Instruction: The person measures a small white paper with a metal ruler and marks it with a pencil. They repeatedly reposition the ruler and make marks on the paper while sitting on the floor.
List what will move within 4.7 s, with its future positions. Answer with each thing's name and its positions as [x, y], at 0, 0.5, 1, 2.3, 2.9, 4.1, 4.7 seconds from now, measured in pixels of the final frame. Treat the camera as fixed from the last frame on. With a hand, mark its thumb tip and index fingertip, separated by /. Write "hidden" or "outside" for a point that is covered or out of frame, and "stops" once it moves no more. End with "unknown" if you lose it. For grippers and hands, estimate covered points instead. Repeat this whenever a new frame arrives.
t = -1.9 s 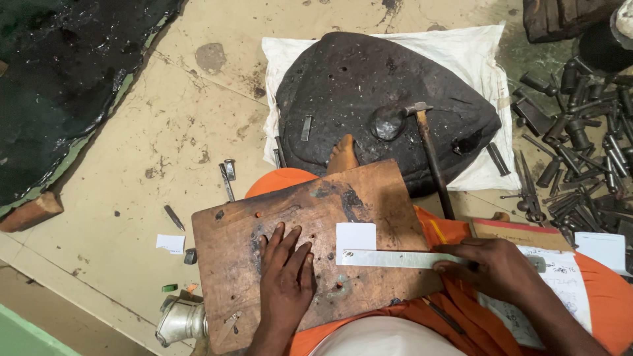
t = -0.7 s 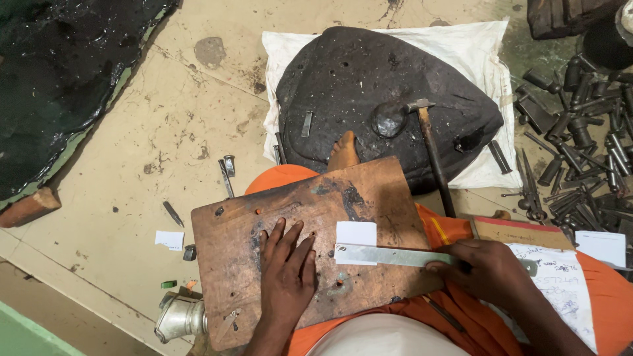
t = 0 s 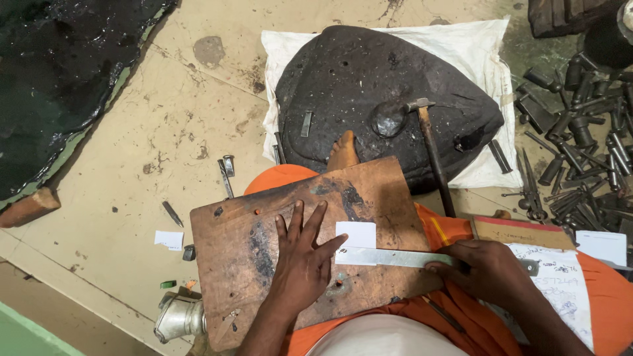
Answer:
left hand: [328, 253]/[344, 240] [345, 258]/[344, 240] [347, 259]/[343, 240] [343, 259]/[342, 239] [320, 258]/[342, 239] [328, 251]/[341, 239] [347, 260]/[342, 239]
right hand: [432, 271]/[441, 256] [432, 271]/[439, 253] [435, 271]/[438, 244] [460, 279]/[456, 249] [462, 276]/[454, 249] stops

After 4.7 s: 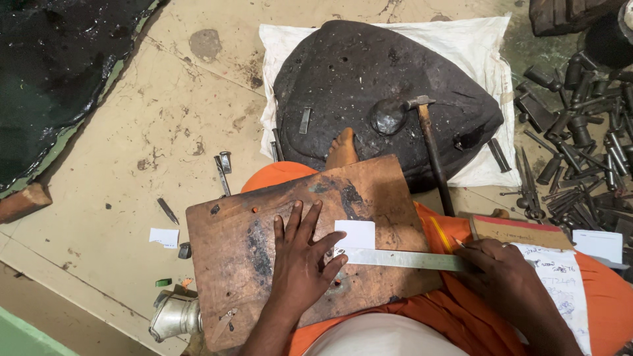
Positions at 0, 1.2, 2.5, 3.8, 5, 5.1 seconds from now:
pencil: [468, 249] [467, 249] [467, 248] [463, 246] [404, 249] [408, 249]
right hand: [458, 273]/[456, 250] [459, 273]/[457, 249] [457, 271]/[456, 246] [446, 274]/[449, 241] [388, 244]/[381, 236] [397, 244]/[389, 232]

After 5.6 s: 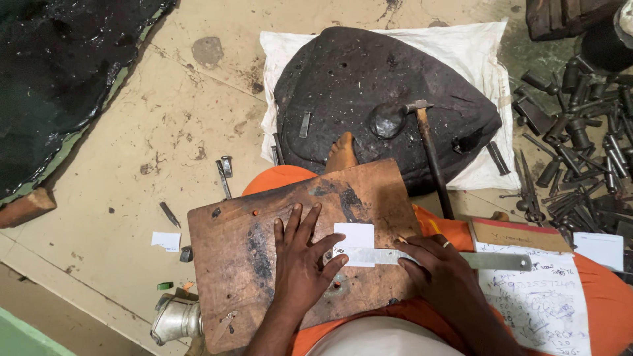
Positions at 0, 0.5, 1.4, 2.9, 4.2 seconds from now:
pencil: [411, 249] [414, 252] [423, 255] [426, 260] [380, 267]
right hand: [404, 263]/[402, 246] [405, 267]/[404, 247] [417, 270]/[413, 249] [405, 270]/[405, 243] [366, 273]/[363, 261]

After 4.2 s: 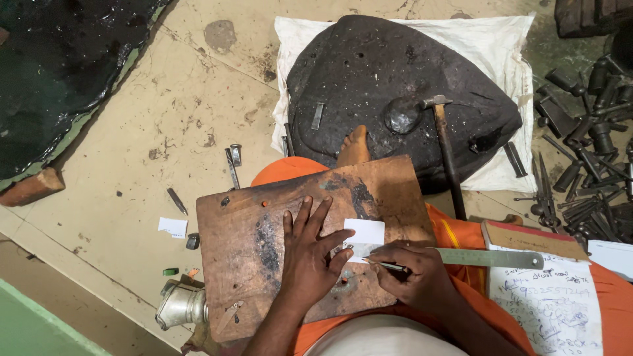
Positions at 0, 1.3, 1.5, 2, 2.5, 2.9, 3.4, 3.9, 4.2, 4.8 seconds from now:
pencil: [391, 266] [388, 270] [387, 269] [387, 269] [397, 265] [403, 258] [467, 246] [465, 256] stops
right hand: [376, 271]/[373, 258] [372, 274]/[371, 260] [372, 273]/[371, 260] [372, 272]/[372, 261] [380, 269]/[381, 262] [389, 262]/[383, 253] [445, 265]/[448, 240] [445, 268]/[446, 242] stops

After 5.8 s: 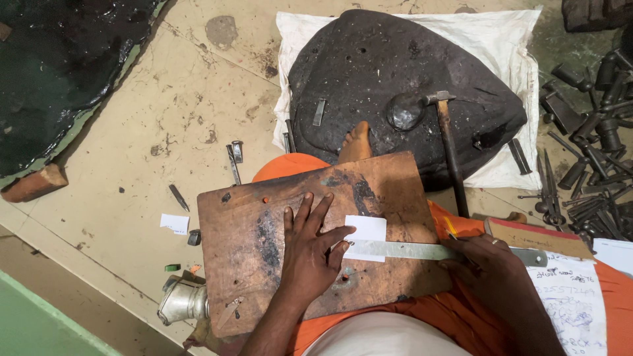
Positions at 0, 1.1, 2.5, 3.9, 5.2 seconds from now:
metal ruler: [444, 252] [444, 254] [475, 242] [473, 243] [456, 239]
pencil: [466, 254] [467, 252] [520, 267] [511, 265] [470, 232]
left hand: [347, 245]/[351, 233] [335, 244]/[351, 233] [364, 258]/[356, 206] [367, 255]/[363, 228] [351, 281]/[354, 266]
right hand: [444, 266]/[443, 238] [446, 268]/[442, 237] [487, 266]/[496, 249] [476, 264]/[488, 243] [461, 252]/[452, 225]

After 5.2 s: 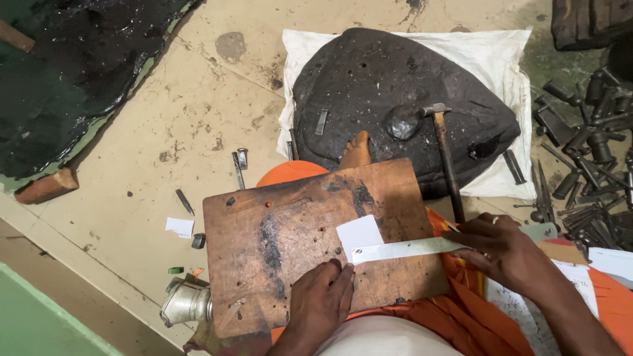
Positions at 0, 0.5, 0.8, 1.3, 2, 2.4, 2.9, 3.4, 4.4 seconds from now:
metal ruler: [452, 243] [440, 232] [435, 230] [432, 229] [429, 228] [430, 227] [430, 224] [429, 223] [437, 221]
pencil: [465, 237] [450, 221] [445, 219] [444, 219] [476, 234] [416, 263] [408, 262] [400, 261] [404, 257]
left hand: [350, 282]/[352, 267] [344, 278]/[347, 260] [339, 271]/[346, 246] [344, 279]/[354, 253] [346, 275]/[353, 256] [346, 275]/[354, 256] [348, 277]/[354, 256] [349, 272]/[352, 257] [349, 267]/[360, 248]
right hand: [456, 256]/[448, 230] [456, 241]/[437, 225] [450, 234]/[434, 222] [447, 233]/[431, 220] [457, 245]/[458, 225] [403, 268]/[400, 257] [393, 266]/[392, 255] [385, 267]/[383, 252] [392, 262]/[390, 246]

